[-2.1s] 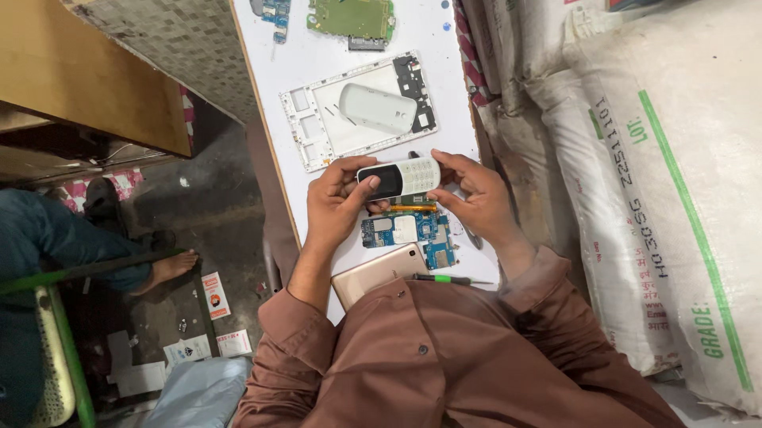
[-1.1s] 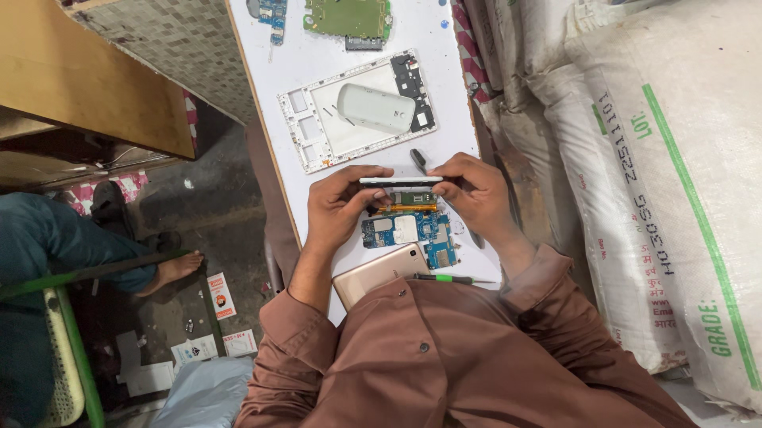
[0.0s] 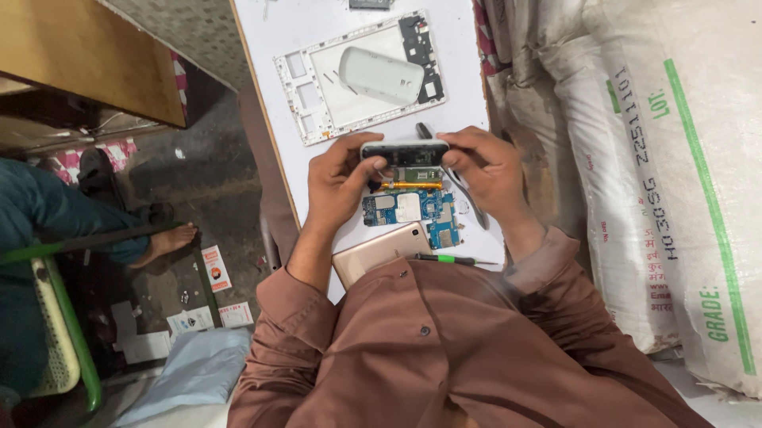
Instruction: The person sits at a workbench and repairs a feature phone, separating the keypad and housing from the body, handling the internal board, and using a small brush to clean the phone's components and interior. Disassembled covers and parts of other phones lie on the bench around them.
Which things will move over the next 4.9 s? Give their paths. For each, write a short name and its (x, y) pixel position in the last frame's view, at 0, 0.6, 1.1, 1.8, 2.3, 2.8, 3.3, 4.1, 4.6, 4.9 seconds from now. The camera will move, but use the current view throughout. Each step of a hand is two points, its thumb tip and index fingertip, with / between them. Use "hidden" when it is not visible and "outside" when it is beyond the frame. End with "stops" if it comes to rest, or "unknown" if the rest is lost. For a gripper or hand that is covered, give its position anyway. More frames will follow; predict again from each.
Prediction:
white and black feature phone: (404, 152) (366, 138) (359, 135) (361, 134) (352, 134) stops
grey and white toothbrush: (456, 178) (456, 178) (456, 178) (449, 165) (460, 159) (389, 217) (395, 226) stops
orange screwdriver with black disc on its tip: (411, 185) (411, 185) (411, 185) (411, 185) (411, 185) (411, 185) (411, 185) (407, 189) (431, 173) (451, 158)
left hand: (376, 158)/(375, 137) (327, 138)/(336, 125) (315, 137)/(331, 125) (321, 139)/(332, 126) (309, 139)/(325, 127) stops
right hand: (448, 154)/(444, 137) (491, 129)/(477, 121) (488, 131)/(474, 123) (444, 174)/(448, 155) (460, 163)/(461, 149) (397, 230)/(392, 213) (407, 202)/(407, 184) (423, 186)/(413, 179) (449, 173)/(441, 168) (459, 163)/(449, 158)

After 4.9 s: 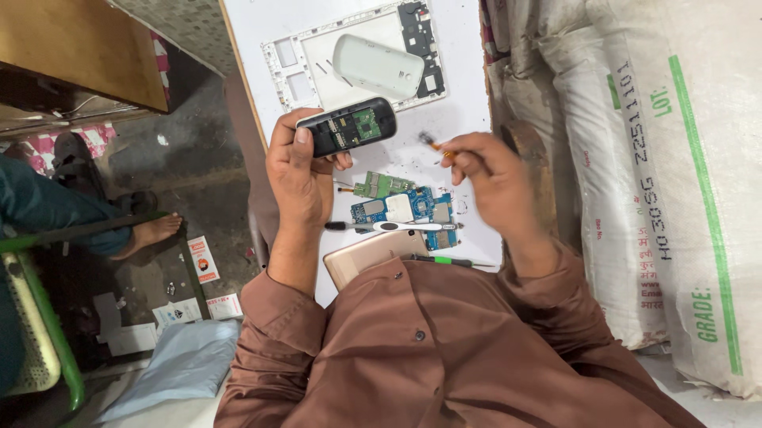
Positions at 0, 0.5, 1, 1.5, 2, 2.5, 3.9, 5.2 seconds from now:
white and black feature phone: (346, 126) (348, 126) (354, 127) (358, 126) (360, 127) (361, 128) (366, 129) (366, 135)
orange screwdriver with black disc on its tip: (448, 152) (527, 162) (480, 201) (479, 197) stops
left hand: (301, 130)/(318, 117) (302, 129)/(320, 117) (314, 133)/(324, 119) (322, 132)/(329, 117) (324, 131)/(332, 118) (327, 133)/(334, 119) (333, 134)/(338, 119) (335, 137)/(340, 123)
right hand: (457, 158)/(446, 153) (529, 160)/(507, 165) (463, 191)/(462, 180) stops

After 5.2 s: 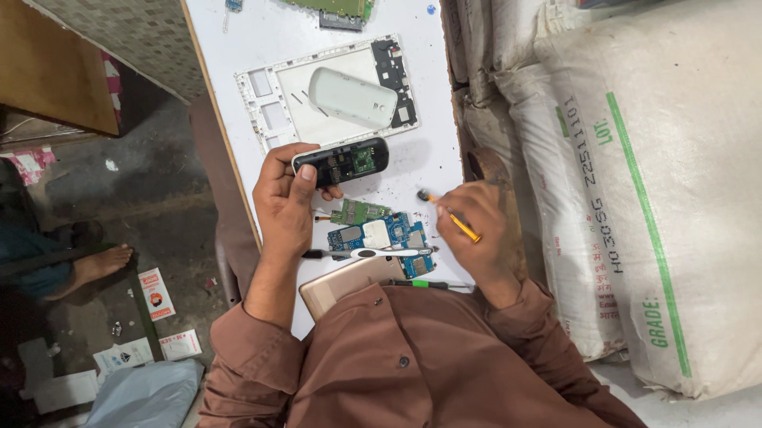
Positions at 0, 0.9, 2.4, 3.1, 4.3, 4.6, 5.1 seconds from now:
white and black feature phone: (341, 163) (345, 165) (344, 168) (350, 169) (357, 172) stops
left hand: (310, 166)/(313, 151) (316, 167)/(318, 153) (316, 172)/(316, 158) (324, 173)/(325, 159) (333, 178)/(334, 162) stops

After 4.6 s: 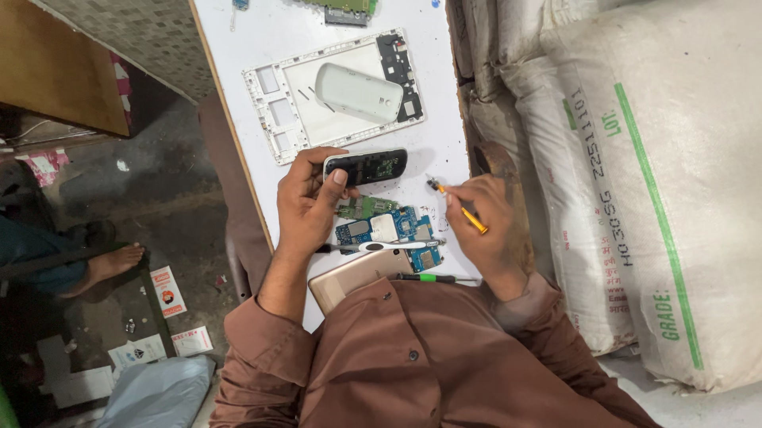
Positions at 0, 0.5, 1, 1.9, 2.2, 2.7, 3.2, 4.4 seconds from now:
white and black feature phone: (366, 168) (367, 167) (363, 164) (359, 152) stops
orange screwdriver with black disc on its tip: (461, 209) (454, 212) (447, 204) (436, 218) (435, 217) (442, 210) (447, 203) (435, 212)
left hand: (341, 171)/(342, 156) (343, 172)/(343, 155) (334, 166)/(325, 139) (332, 159)/(332, 137) (334, 160)/(332, 136) stops
right hand: (442, 206)/(444, 198) (439, 206)/(440, 199) (429, 207)/(433, 188) (436, 210)/(432, 187) (434, 207)/(429, 186) (436, 204)/(433, 182) (438, 203)/(433, 182) (427, 211)/(420, 190)

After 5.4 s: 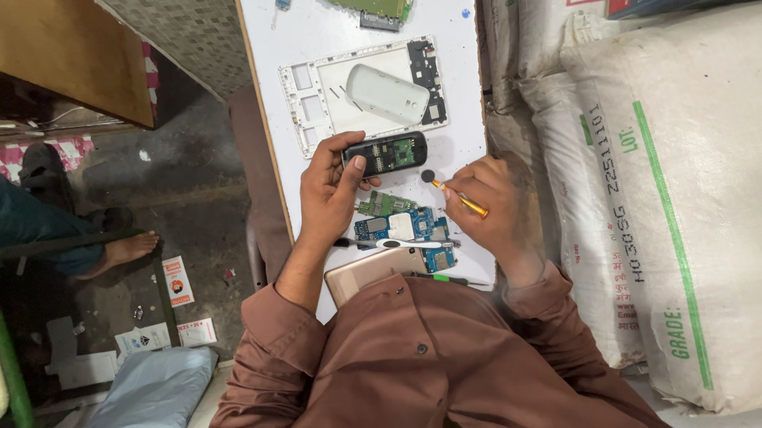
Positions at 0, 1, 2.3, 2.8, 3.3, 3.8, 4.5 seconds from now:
white and black feature phone: (385, 153) (383, 143) (385, 152) (387, 147) (391, 151) (393, 152) (402, 155)
orange screwdriver with black disc on its tip: (461, 197) (477, 180) (443, 185) (445, 178) (457, 176) (463, 177) (453, 189)
left hand: (360, 159)/(360, 137) (365, 163)/(360, 138) (372, 166)/(378, 135) (375, 162)/(381, 134) (382, 167)/(383, 138) (384, 170)/(387, 138) (392, 176)/(385, 154)
right hand: (444, 204)/(445, 202) (463, 174)/(459, 153) (427, 175)/(426, 161) (431, 168)/(427, 153) (439, 172)/(434, 157) (443, 170)/(442, 155) (435, 182)/(432, 169)

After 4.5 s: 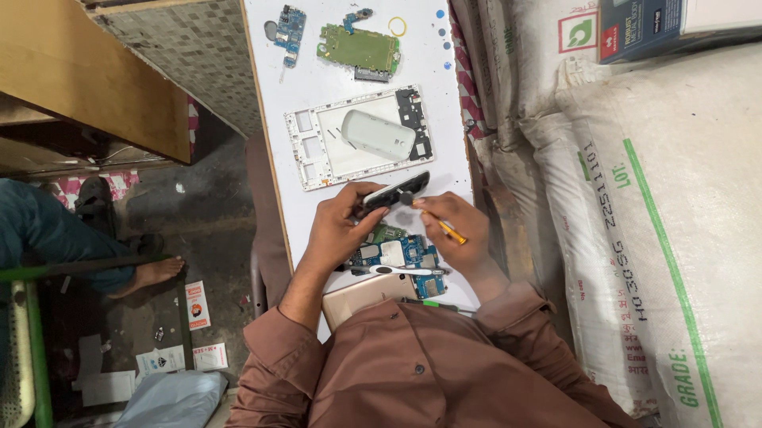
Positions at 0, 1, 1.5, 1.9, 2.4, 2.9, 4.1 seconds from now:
orange screwdriver with black disc on its tip: (441, 222) (445, 230) (443, 230) (439, 237) (459, 215) (437, 234) (435, 235)
left hand: (386, 210)/(380, 190) (388, 215)/(376, 212) (391, 216)/(379, 211) (391, 218)/(375, 217) stops
right hand: (424, 216)/(420, 204) (428, 219)/(424, 208) (429, 218)/(424, 208) (429, 220)/(425, 211) (439, 207)/(434, 198) (428, 216)/(424, 207) (427, 218)/(422, 210)

